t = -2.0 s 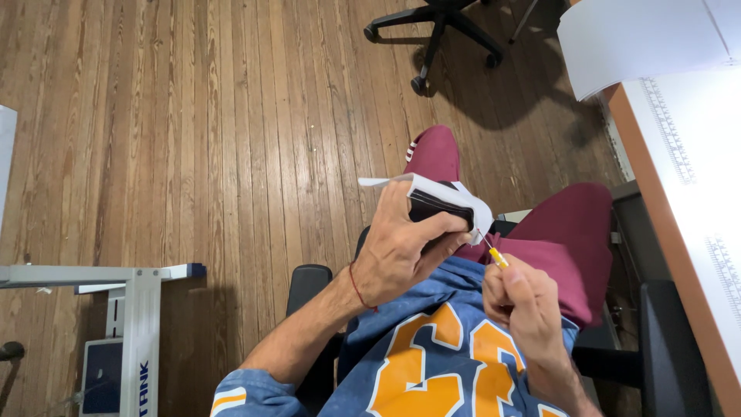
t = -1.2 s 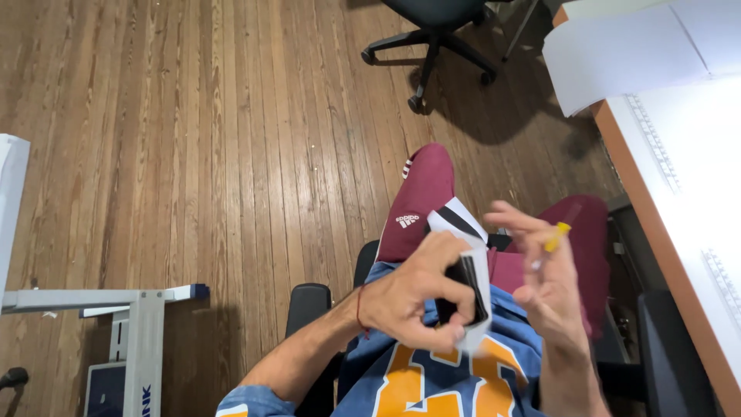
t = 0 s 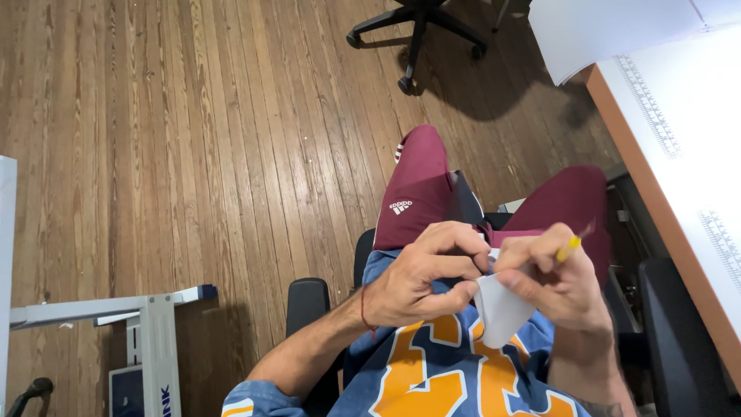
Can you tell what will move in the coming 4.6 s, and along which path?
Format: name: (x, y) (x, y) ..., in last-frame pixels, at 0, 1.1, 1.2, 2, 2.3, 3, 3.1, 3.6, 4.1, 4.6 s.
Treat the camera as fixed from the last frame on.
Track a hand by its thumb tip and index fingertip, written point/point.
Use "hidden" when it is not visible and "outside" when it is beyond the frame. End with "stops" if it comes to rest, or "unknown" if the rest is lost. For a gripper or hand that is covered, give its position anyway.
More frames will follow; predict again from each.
yellow seam ripper: (570, 247) (515, 322) (512, 319) (505, 308) (504, 306) (492, 293) (491, 290) (495, 290) (495, 287) (492, 284)
white and black fabric piece: (492, 295) (484, 265) (481, 262) (494, 256) (490, 254) (482, 246) (481, 246) (480, 242) (484, 237) (486, 240)
left hand: (482, 283)/(471, 290) (473, 293)/(467, 292) (471, 288)/(466, 285) (473, 272)/(463, 281) (472, 269)/(463, 278) (471, 262)/(464, 273) (473, 260)/(464, 270) (468, 255)/(453, 264) (469, 253)/(457, 263) (476, 255)/(464, 264)
right hand: (501, 275)/(543, 277) (519, 325)/(526, 336) (512, 321)/(523, 335) (508, 313)/(518, 327) (504, 309)/(514, 323) (496, 304)/(498, 321) (496, 300)/(493, 319) (502, 298)/(496, 320) (499, 293)/(510, 319) (497, 293)/(498, 314)

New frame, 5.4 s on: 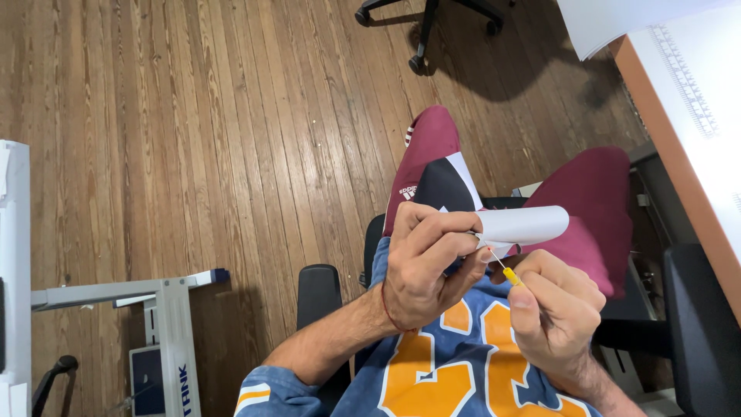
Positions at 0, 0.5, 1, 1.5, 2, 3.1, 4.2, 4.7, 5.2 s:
yellow seam ripper: (512, 276) (508, 274) (509, 280) (517, 274) (520, 263) (600, 232) (528, 302) (518, 289) (516, 290)
white and black fabric piece: (504, 226) (502, 226) (505, 230) (502, 225) (478, 210) (501, 280) (513, 259) (514, 250) (517, 250)
left hand: (486, 249)/(473, 254) (488, 248)/(475, 252) (494, 255)/(484, 257) (494, 245)/(482, 254) (476, 231)/(474, 242) (488, 255)/(481, 262) (481, 262)/(474, 271) stops
right hand: (517, 284)/(521, 304) (517, 286)/(517, 305) (516, 289)/(512, 304) (533, 285)/(521, 315) (542, 266)/(533, 308) (518, 247)/(562, 248) (534, 313)/(538, 324) (529, 292)/(543, 326) (531, 294)/(547, 333)

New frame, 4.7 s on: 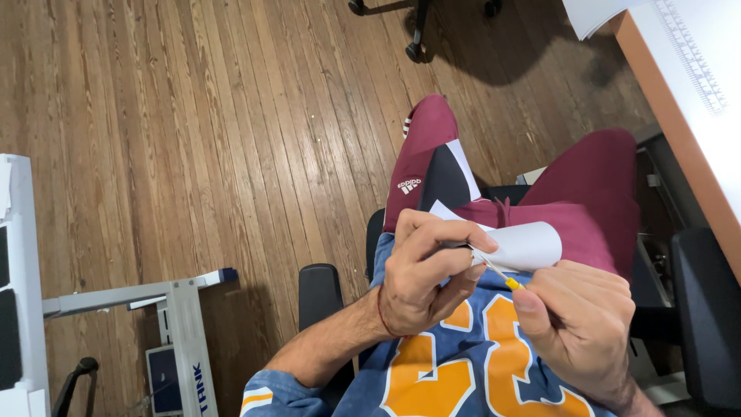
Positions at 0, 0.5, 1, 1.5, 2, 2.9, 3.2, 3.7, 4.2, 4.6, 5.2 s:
yellow seam ripper: (513, 285) (511, 286) (507, 276) (530, 263) (567, 219) (597, 222) (519, 288) (509, 285) (496, 277) (491, 272) (489, 272)
white and black fabric piece: (507, 246) (509, 245) (509, 240) (514, 234) (505, 278) (506, 277) (505, 256) (497, 250) (496, 241) (494, 234) (494, 225)
left hand: (476, 260)/(473, 270) (473, 261)/(469, 267) (475, 254)/(472, 262) (499, 263)/(496, 267) (485, 264)/(481, 269) (477, 261)/(473, 271) (477, 259)/(470, 264) (472, 258)/(465, 263) (468, 248)/(460, 255) (464, 247)/(459, 255) (475, 262)/(471, 259)
right hand: (523, 289)/(541, 322) (525, 291)/(544, 328) (527, 284)/(520, 313) (547, 269)/(534, 311) (538, 268)/(536, 249) (589, 241)/(562, 257) (521, 296)/(531, 312) (515, 292)/(530, 316) (496, 290)/(510, 301) (490, 285)/(500, 298) (484, 278)/(483, 281)

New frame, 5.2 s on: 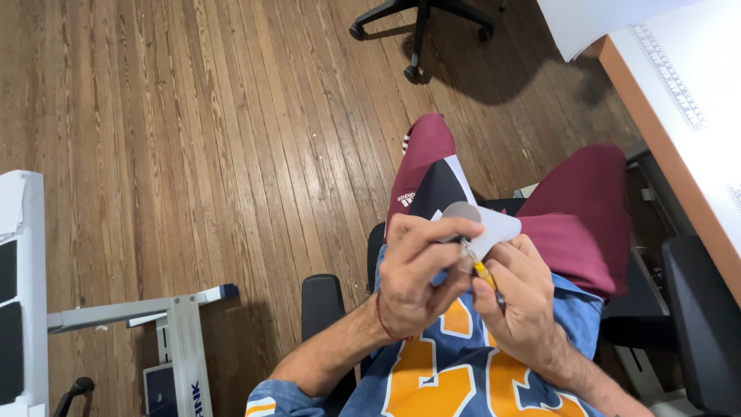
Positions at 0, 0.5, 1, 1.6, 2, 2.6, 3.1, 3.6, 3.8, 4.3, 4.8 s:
yellow seam ripper: (484, 275) (569, 235) (551, 206) (529, 298) (503, 288) (501, 285) (497, 282) (488, 275) (489, 269) (571, 224) (541, 198)
white and black fabric piece: (486, 228) (497, 255) (507, 292) (491, 263) (489, 251) (499, 244) (498, 240) (496, 233) (489, 226) (500, 275) (499, 292)
left hand: (469, 263)/(466, 261) (474, 260)/(468, 264) (480, 269)/(478, 277) (467, 262)/(462, 266) (464, 258)/(453, 265) (467, 257)/(455, 271) (467, 256)/(455, 270) (469, 259)/(464, 269) (479, 266)/(470, 275) (486, 268)/(476, 272) (488, 273)/(480, 278)
right hand: (479, 279)/(479, 284) (539, 256)/(531, 255) (500, 258)/(532, 246) (528, 302)/(540, 310) (505, 295)/(520, 304) (503, 293)/(514, 306) (502, 293)/(515, 306) (493, 283)/(499, 300) (495, 281)/(494, 301) (520, 277)/(537, 254) (489, 250)/(529, 237)

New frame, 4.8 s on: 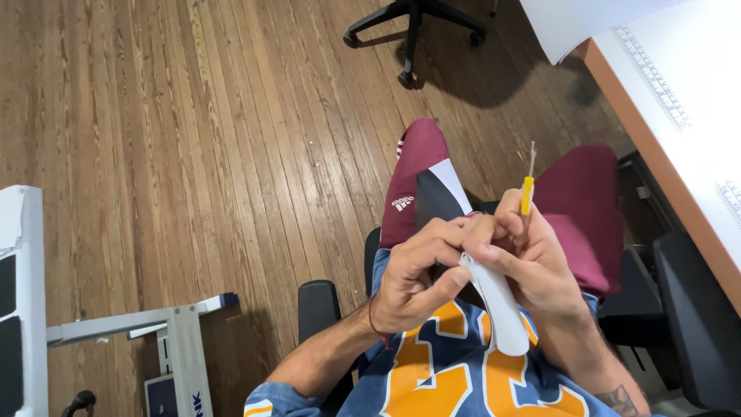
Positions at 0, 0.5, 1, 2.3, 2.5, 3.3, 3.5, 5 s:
yellow seam ripper: (527, 196) (504, 296) (496, 287) (519, 205) (558, 257) (485, 282) (496, 274) (488, 290)
white and black fabric piece: (489, 290) (485, 255) (485, 257) (492, 297) (489, 275) (484, 248) (483, 251) (475, 254)
left hand: (475, 271)/(469, 277) (453, 261)/(454, 266) (461, 265)/(456, 270) (475, 278)/(470, 285) (452, 270)/(452, 277) (456, 269)/(454, 271) (472, 277)/(469, 275) (446, 263)/(439, 266)
right hand: (478, 248)/(517, 235) (506, 300)/(524, 316) (495, 293)/(516, 309) (486, 250)/(515, 251) (567, 273)/(542, 293) (489, 298)/(502, 304) (501, 289)/(511, 307) (490, 295)/(508, 310)

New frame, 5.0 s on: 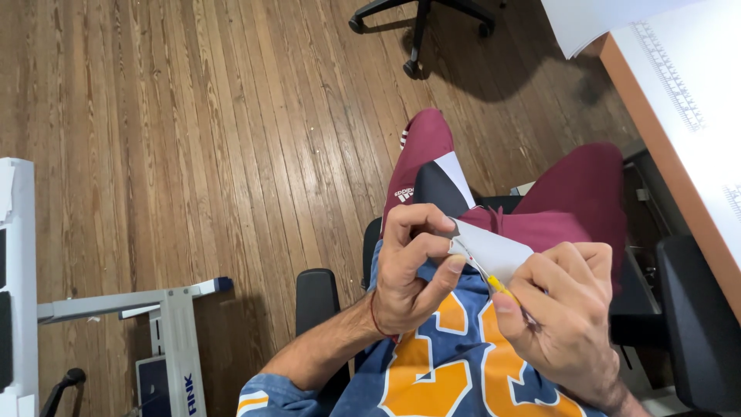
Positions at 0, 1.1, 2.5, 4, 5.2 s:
yellow seam ripper: (498, 286) (564, 221) (494, 289) (533, 217) (544, 220)
white and black fabric piece: (486, 249) (495, 290) (480, 253) (488, 269) (485, 282)
left hand: (456, 257)/(448, 260) (471, 268)/(472, 276) (458, 260)/(450, 264) (462, 268)/(456, 279) (471, 273)/(463, 279)
right hand: (501, 291)/(516, 308) (506, 264)/(538, 260) (496, 299)/(509, 307) (532, 243)/(511, 248) (527, 258)/(517, 253)

